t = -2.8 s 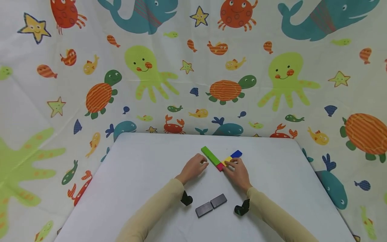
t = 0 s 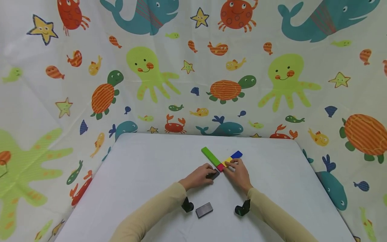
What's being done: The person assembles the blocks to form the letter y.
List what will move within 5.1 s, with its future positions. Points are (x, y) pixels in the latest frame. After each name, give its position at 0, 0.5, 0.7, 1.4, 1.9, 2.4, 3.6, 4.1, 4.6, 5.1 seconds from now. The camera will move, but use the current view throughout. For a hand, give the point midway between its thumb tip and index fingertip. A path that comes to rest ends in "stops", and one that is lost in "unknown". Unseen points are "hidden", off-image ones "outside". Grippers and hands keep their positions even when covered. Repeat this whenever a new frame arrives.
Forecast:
left hand: (212, 179) (212, 177) (213, 176) (213, 176) (213, 176) (212, 176) (213, 180) (207, 207) (204, 215) (205, 213)

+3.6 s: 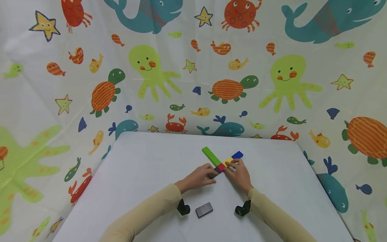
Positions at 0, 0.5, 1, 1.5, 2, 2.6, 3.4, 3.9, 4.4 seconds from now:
dark gray rectangular block: (204, 210) (204, 210) (206, 210) (207, 207) (211, 211) (201, 181) (203, 178) stops
left hand: (214, 180) (207, 208) (204, 215) (206, 213) (209, 215) (198, 185) (201, 182) stops

